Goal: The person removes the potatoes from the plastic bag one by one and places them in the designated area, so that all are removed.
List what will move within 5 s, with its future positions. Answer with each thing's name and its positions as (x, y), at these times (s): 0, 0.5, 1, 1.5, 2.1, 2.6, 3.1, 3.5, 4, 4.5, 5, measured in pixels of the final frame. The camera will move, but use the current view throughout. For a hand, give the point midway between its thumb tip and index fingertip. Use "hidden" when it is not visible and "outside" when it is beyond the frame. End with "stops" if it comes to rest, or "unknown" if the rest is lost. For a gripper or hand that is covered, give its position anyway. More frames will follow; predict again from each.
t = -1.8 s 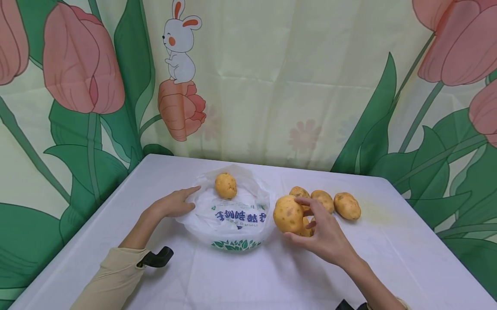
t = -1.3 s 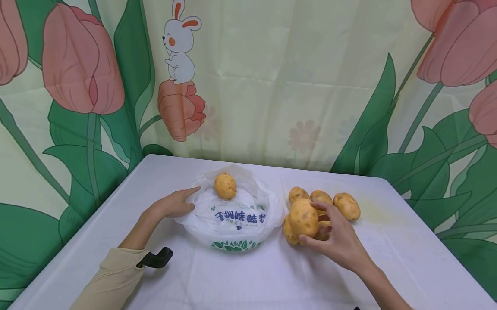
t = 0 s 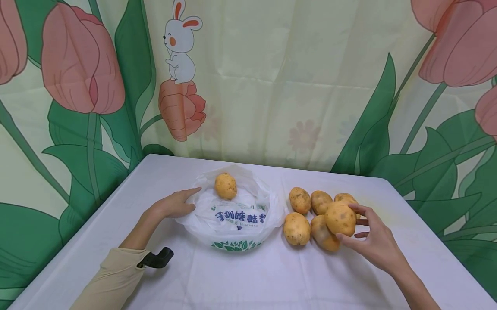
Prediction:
yellow potato: (340, 219) (351, 221) (352, 226) (351, 233) stops
right hand: (346, 221) (357, 223) (360, 228) (358, 234) (351, 227) (333, 217) (314, 210) (304, 205) (287, 197) (272, 189) (261, 184)

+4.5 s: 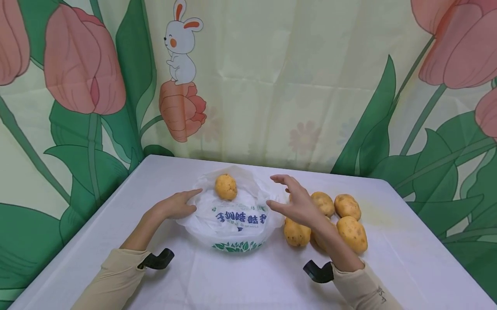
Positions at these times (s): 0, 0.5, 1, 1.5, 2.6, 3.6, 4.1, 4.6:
right hand: (272, 190) (261, 186) (252, 179) (242, 177) (228, 177) (224, 177) (226, 184) (227, 187)

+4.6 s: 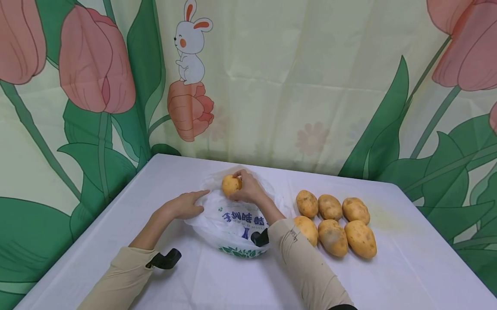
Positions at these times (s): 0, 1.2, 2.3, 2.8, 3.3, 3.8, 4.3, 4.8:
yellow potato: (232, 187) (230, 170) (244, 182) (251, 192) (259, 198) (271, 200) (279, 202) (289, 204)
right hand: (233, 188) (231, 172) (246, 184) (254, 194) (262, 200) (274, 202) (284, 205) (295, 208)

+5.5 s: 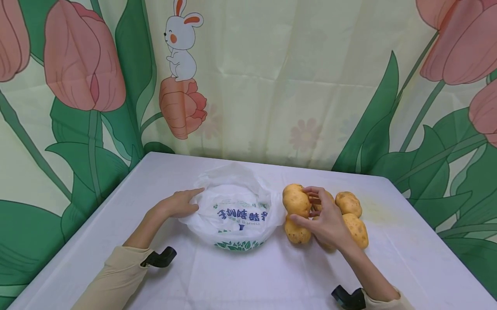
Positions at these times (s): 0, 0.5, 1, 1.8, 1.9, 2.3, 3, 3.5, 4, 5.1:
yellow potato: (296, 201) (305, 202) (317, 204) (333, 208) (335, 208) (347, 211) (366, 214) (374, 218) (378, 223) (374, 228)
right hand: (301, 204) (312, 205) (323, 205) (340, 208) (342, 209) (353, 211) (373, 215) (382, 218) (386, 223) (381, 223)

